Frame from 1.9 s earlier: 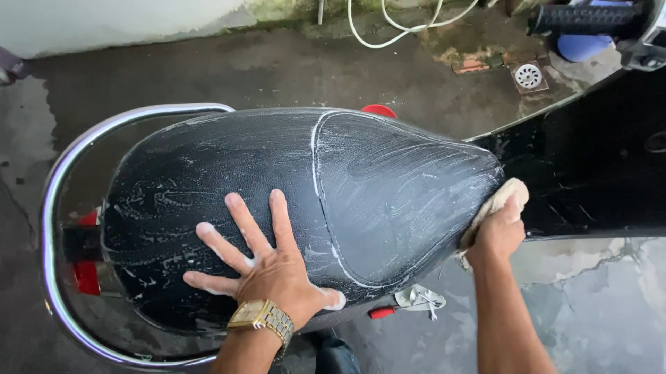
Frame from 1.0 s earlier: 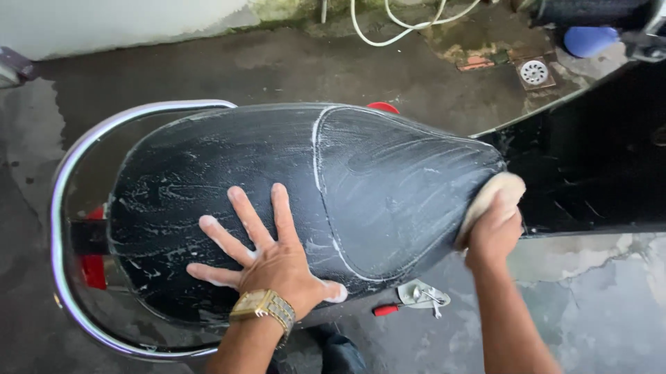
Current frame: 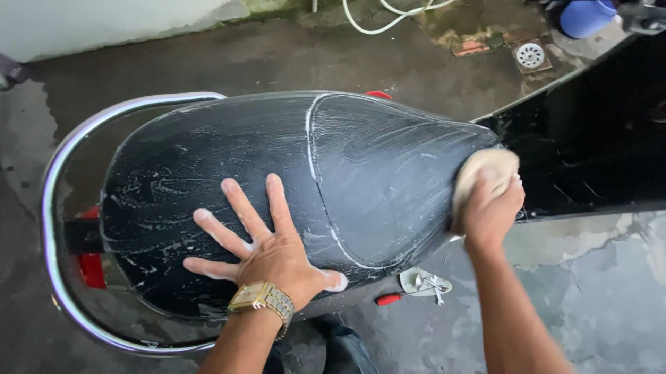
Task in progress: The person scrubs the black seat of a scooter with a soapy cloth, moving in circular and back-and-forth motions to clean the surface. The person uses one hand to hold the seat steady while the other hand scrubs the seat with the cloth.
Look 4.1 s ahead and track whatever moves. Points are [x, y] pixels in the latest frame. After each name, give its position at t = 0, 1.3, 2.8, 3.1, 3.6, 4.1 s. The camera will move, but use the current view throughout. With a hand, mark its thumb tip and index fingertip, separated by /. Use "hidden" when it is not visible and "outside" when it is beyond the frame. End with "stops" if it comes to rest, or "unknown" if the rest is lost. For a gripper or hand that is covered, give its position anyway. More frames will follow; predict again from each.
beige soapy cloth: [484, 181] [441, 173] [415, 166] [422, 162] [416, 154] [415, 157]
right hand: [484, 175]/[493, 179] [413, 171]/[440, 146] [386, 166]/[402, 139] [396, 165]/[409, 136] [388, 160]/[399, 137] [393, 166]/[399, 139]

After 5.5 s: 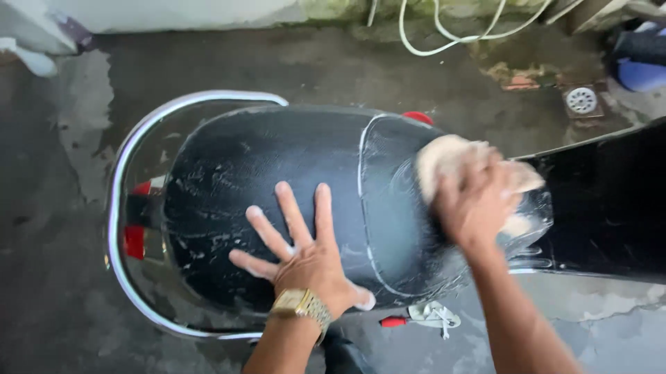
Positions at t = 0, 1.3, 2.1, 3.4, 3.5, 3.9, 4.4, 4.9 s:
beige soapy cloth: [470, 181] [476, 196] [470, 193] [478, 208] [490, 199] [477, 217] [493, 216] [467, 220]
left hand: [370, 308]/[316, 188] [351, 313]/[321, 191] [359, 311]/[320, 189] [370, 307]/[318, 189] stops
right hand: [438, 176]/[459, 155] [447, 192]/[468, 171] [447, 198]/[463, 174] [452, 211]/[478, 181] [460, 207]/[489, 185] [455, 220]/[479, 202] [468, 220]/[488, 202] [445, 232]/[464, 210]

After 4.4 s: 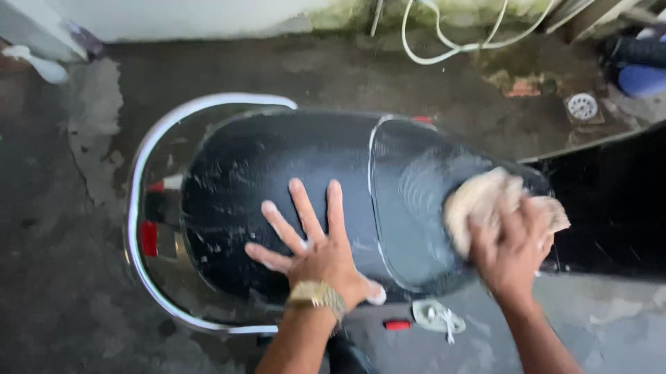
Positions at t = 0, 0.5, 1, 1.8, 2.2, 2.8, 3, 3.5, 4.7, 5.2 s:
beige soapy cloth: [497, 211] [472, 215] [483, 207] [454, 214] [342, 214] [284, 185] [278, 230] [235, 210] [252, 202] [239, 185]
left hand: [379, 298]/[327, 184] [378, 300]/[325, 184] [378, 299]/[326, 183] [369, 274]/[338, 197] [389, 243]/[398, 215] [317, 206]/[297, 140] [295, 214]/[274, 167] [280, 221]/[248, 195] [314, 234]/[293, 172] [292, 189]/[282, 172]
right hand: [473, 216]/[492, 197] [450, 227]/[469, 206] [458, 216]/[471, 194] [432, 213]/[459, 197] [373, 258]/[359, 230] [419, 205]/[486, 208] [408, 203]/[489, 206] [400, 203]/[486, 212] [412, 183]/[490, 200] [409, 197]/[487, 208]

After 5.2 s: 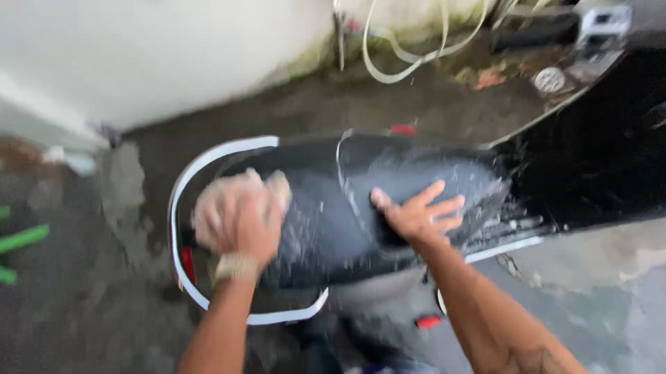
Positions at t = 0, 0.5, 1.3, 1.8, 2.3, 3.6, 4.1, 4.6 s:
beige soapy cloth: [241, 208] [256, 214] [242, 189] [260, 178] [240, 176] [385, 140] [252, 227] [194, 260]
left hand: [282, 203]/[272, 192] [305, 209]/[292, 196] [275, 170]/[257, 176] [287, 176]/[279, 171] [273, 170]/[244, 154] [414, 137]/[404, 142] [277, 223]/[270, 209] [186, 258]/[168, 232]
right hand: [375, 190]/[442, 184] [378, 190]/[446, 184] [373, 188]/[442, 185] [373, 189]/[441, 186] [378, 189]/[445, 186] [384, 195]/[449, 188] [365, 173]/[433, 168] [379, 183]/[443, 179]

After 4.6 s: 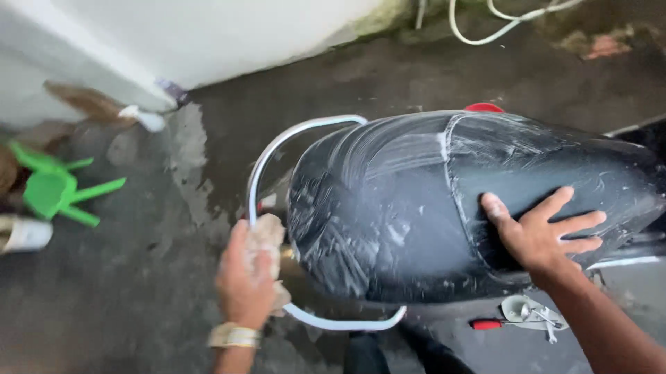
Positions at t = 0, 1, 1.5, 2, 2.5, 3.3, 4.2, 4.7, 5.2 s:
beige soapy cloth: [264, 260] [260, 268] [386, 352] [471, 220] [485, 240] [572, 257] [564, 267] [560, 268] [564, 264]
left hand: [256, 257]/[239, 227] [254, 258]/[243, 238] [394, 346]/[358, 316] [509, 235]/[490, 206] [401, 238]/[376, 195] [444, 266]/[354, 191] unknown
right hand: [483, 196]/[566, 199] [484, 199]/[568, 198] [487, 204]/[559, 197] [511, 212]/[566, 197] [415, 283]/[416, 231] [547, 233]/[595, 211] [582, 246]/[603, 242] [619, 248]/[614, 248] [614, 253]/[594, 255]

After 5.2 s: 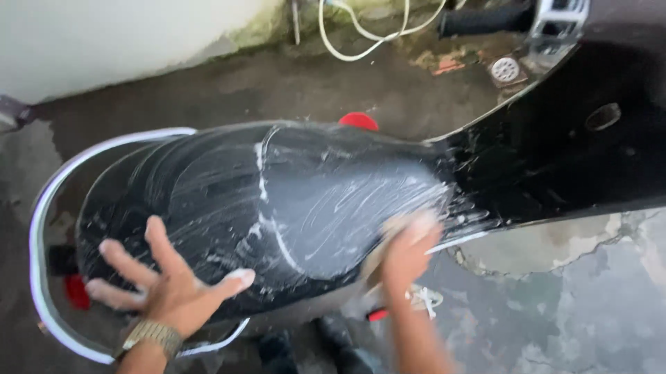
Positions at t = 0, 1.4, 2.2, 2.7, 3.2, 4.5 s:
beige soapy cloth: [393, 244] [399, 207] [379, 249] [402, 236] [340, 278] [441, 200]
right hand: [421, 230]/[417, 233] [415, 205]/[426, 211] [405, 234]/[422, 238] [414, 216]/[434, 222] [363, 253]/[394, 258] [435, 176]/[462, 180]

